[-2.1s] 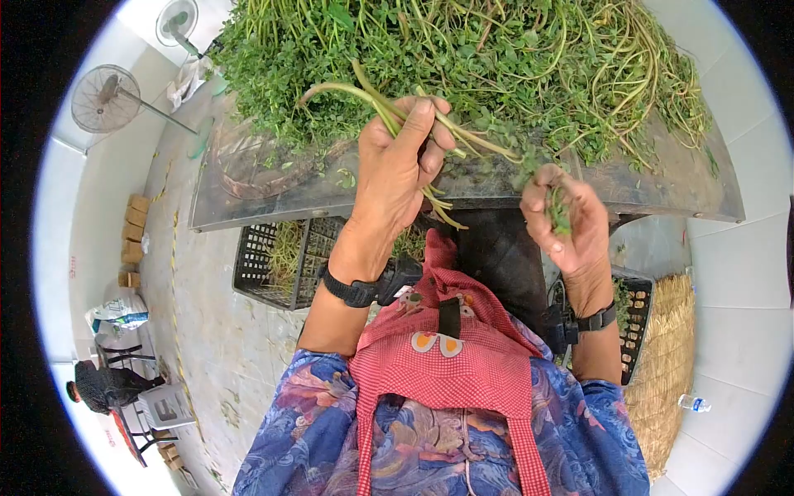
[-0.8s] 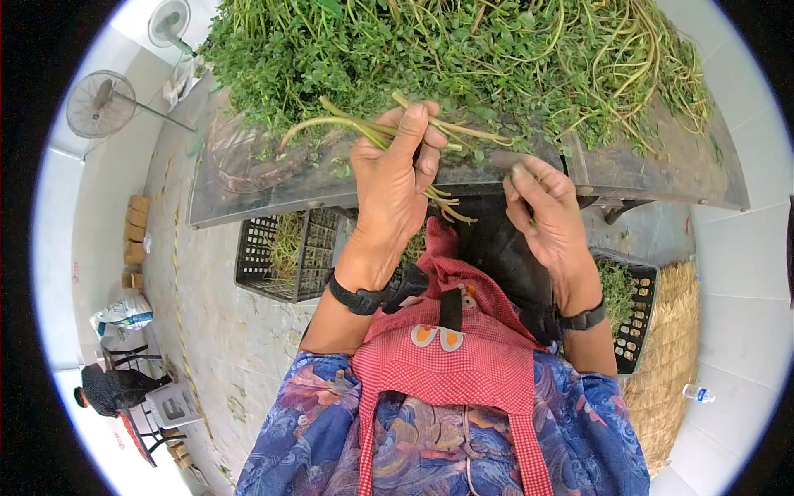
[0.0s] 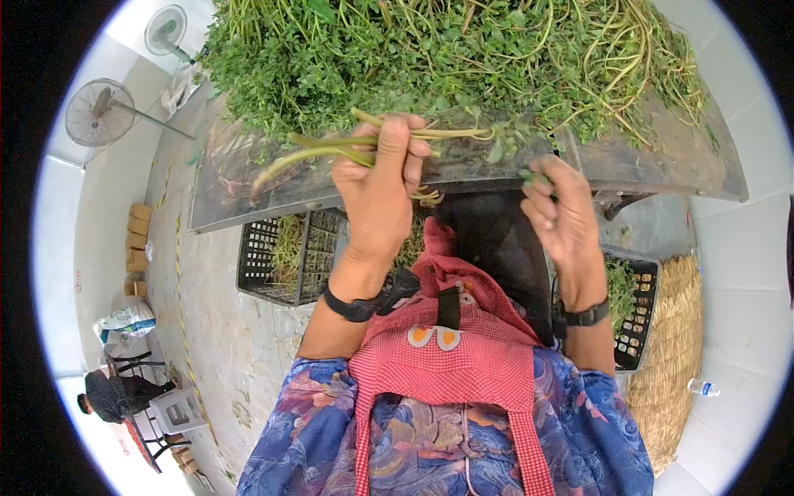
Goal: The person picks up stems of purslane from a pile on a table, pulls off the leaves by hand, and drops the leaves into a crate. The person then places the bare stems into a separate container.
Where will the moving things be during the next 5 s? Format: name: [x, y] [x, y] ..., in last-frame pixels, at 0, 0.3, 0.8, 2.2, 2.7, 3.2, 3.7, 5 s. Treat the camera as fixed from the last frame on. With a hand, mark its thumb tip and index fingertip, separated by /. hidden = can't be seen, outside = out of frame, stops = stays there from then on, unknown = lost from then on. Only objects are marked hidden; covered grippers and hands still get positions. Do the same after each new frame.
bunch of purslane stems: [370, 146] [386, 145] [402, 149] [398, 170] [400, 173] [399, 171] [372, 183] [250, 275]
handful of purslane leaves: [537, 181] hidden hidden hidden [516, 246] [529, 260] [482, 268] [492, 252]
left hand: [402, 122]/[422, 128] [402, 120]/[431, 140] [433, 132]/[454, 148] [421, 145]/[451, 156] [400, 141]/[435, 156] [390, 139]/[465, 162] [386, 172]/[416, 193] [246, 256]/[234, 254]
right hand: [543, 162]/[534, 174] [580, 149]/[552, 154] [498, 193]/[490, 201] [527, 173]/[524, 171] [508, 202]/[471, 211] [515, 210]/[502, 230] [463, 238]/[462, 254] [486, 214]/[481, 234]

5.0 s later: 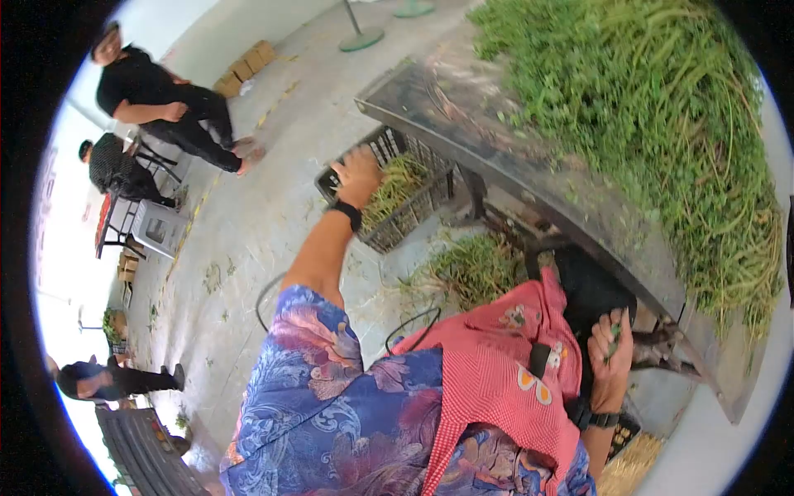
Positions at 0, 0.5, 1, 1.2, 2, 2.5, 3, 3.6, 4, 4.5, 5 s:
long green purslane stem: hidden hidden hidden hidden [740, 252] [718, 209] [724, 210] [717, 230] [716, 253] [698, 252] [700, 256]
left hand: [382, 169]/[372, 157] [477, 257]/[470, 251] [586, 294]/[586, 285] [684, 283]/[687, 271] [735, 255]/[738, 243] [725, 216]/[721, 217] [720, 230]/[729, 202] [727, 240]/[724, 233] [728, 249]/[725, 260] [716, 240]/[711, 247] [718, 240]/[714, 246]
right hand: [628, 312]/[618, 322] [664, 353]/[656, 350] [627, 463]/[623, 456] [625, 457]/[623, 454] [651, 425]/[652, 419] [743, 303]/[738, 286] [732, 231]/[722, 215] [747, 258]/[739, 256] [757, 247]/[740, 229] [740, 274]/[733, 269] [702, 291]/[677, 270]

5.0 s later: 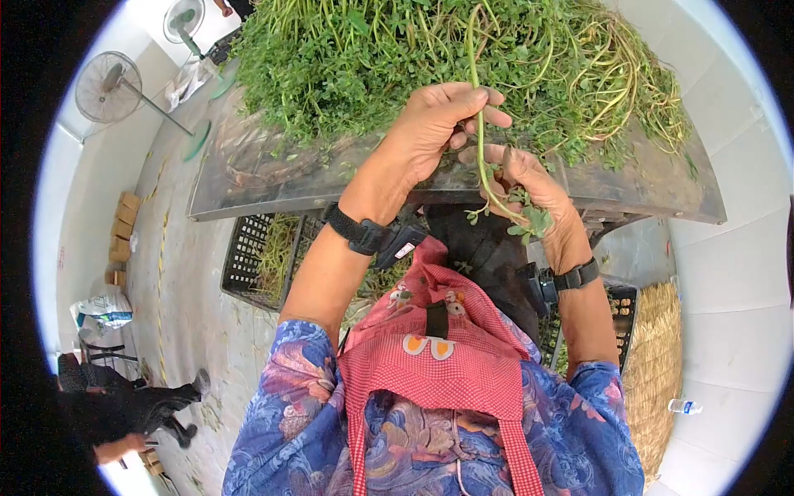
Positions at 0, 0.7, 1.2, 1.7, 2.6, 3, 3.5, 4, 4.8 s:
long green purslane stem: [480, 124] [472, 125] [466, 127] [461, 122] [459, 132] [458, 126] [449, 118] [433, 113] [392, 136]
left hand: [486, 93]/[497, 101] [479, 105]/[492, 112] [470, 110]/[484, 115] [458, 103]/[474, 103] [463, 107]/[474, 120] [465, 107]/[475, 110] [456, 109]/[468, 110] [451, 119]/[475, 123] [398, 124]/[409, 121]
right hand: [505, 153]/[470, 156] [495, 149]/[490, 157] [489, 152]/[480, 166] [522, 135]/[505, 154] [505, 170]/[496, 190] [497, 170]/[481, 177] [484, 191]/[470, 198] [527, 164]/[518, 175] [673, 227]/[677, 220]

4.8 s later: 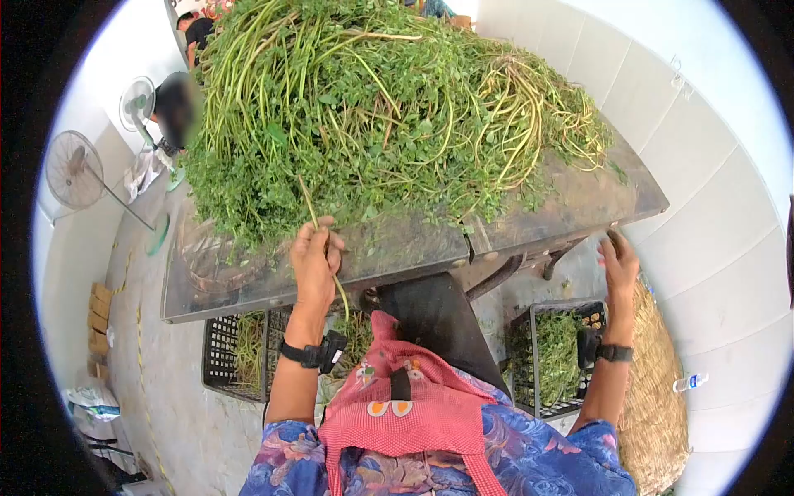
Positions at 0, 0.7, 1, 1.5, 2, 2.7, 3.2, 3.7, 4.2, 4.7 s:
long green purslane stem: [320, 238] [331, 227] [333, 242] [328, 238] [304, 248] [303, 236] [336, 214] [352, 178] [363, 186] [316, 205]
branched brownish purslane stem: hidden hidden hidden [509, 43] [354, 192] [362, 192] [383, 200] [405, 171] stops
left hand: [323, 227]/[332, 221] [341, 228]/[348, 236] [342, 233]/[349, 238] [334, 230]/[345, 241] [314, 226]/[332, 243] [310, 209]/[315, 204] [358, 198]/[368, 189] [390, 172]/[390, 134] [408, 180]/[411, 169] [403, 172]/[404, 162]
right hand: [605, 241]/[609, 232] [497, 65]/[515, 46] [509, 70]/[514, 59] [523, 0]/outside [349, 186]/[339, 171] [421, 182]/[415, 179] [378, 218]/[386, 189] [436, 182]/[417, 142] [431, 146]/[415, 126] [421, 142]/[416, 108]

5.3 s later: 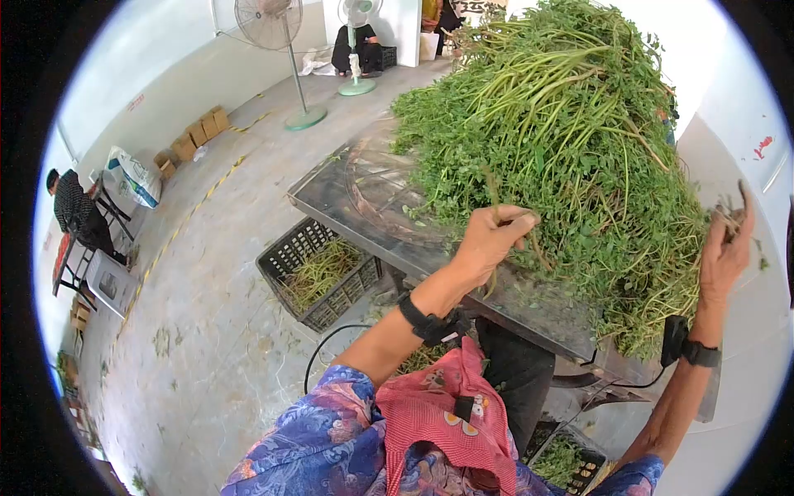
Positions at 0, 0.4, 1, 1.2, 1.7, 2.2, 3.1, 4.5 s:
long green purslane stem: [496, 229] [500, 249] [528, 242] [490, 250] [491, 254] [495, 255] [517, 313] [523, 312]
branched brownish purslane stem: [536, 242] [545, 265] [594, 253] [549, 263] [550, 259] [557, 283] [525, 343] [527, 345]
left hand: [532, 217]/[537, 219] [537, 240]/[540, 241] [565, 235]/[570, 241] [523, 235]/[523, 238] [520, 229]/[523, 230] [531, 243]/[535, 238] [549, 321]/[547, 331] [551, 317]/[554, 323]
right hand: [718, 210]/[745, 185] [589, 269]/[597, 246] [606, 264]/[609, 248] [563, 282]/[566, 269] [555, 269]/[562, 264] [577, 258]/[582, 246] [597, 299]/[596, 298] [540, 347]/[528, 342]

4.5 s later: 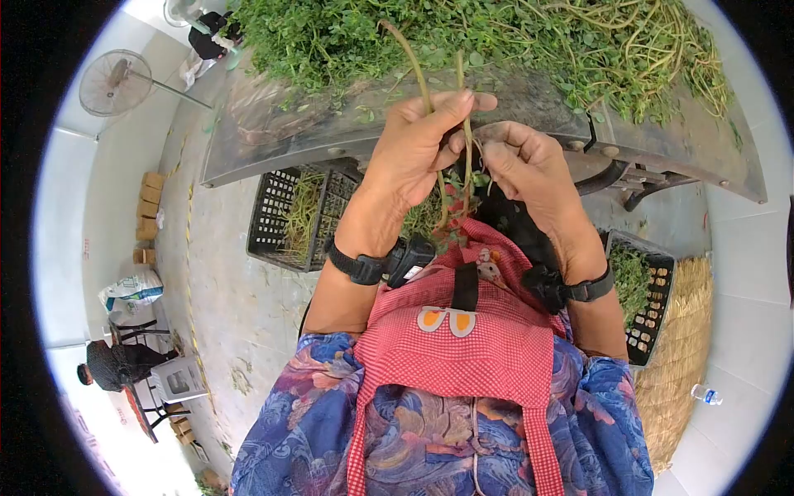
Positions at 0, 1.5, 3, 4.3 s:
long green purslane stem: [429, 112] [436, 136] [455, 155] [408, 127]
branched brownish purslane stem: [468, 151] [508, 163] [501, 180] [470, 159]
left hand: [470, 94]/[488, 104] [479, 108]/[492, 109] [504, 150]/[510, 156] [453, 108]/[453, 118]
right hand: [487, 144]/[474, 147] [619, 175]/[621, 171] [515, 201]/[499, 190] [529, 197]/[521, 197]

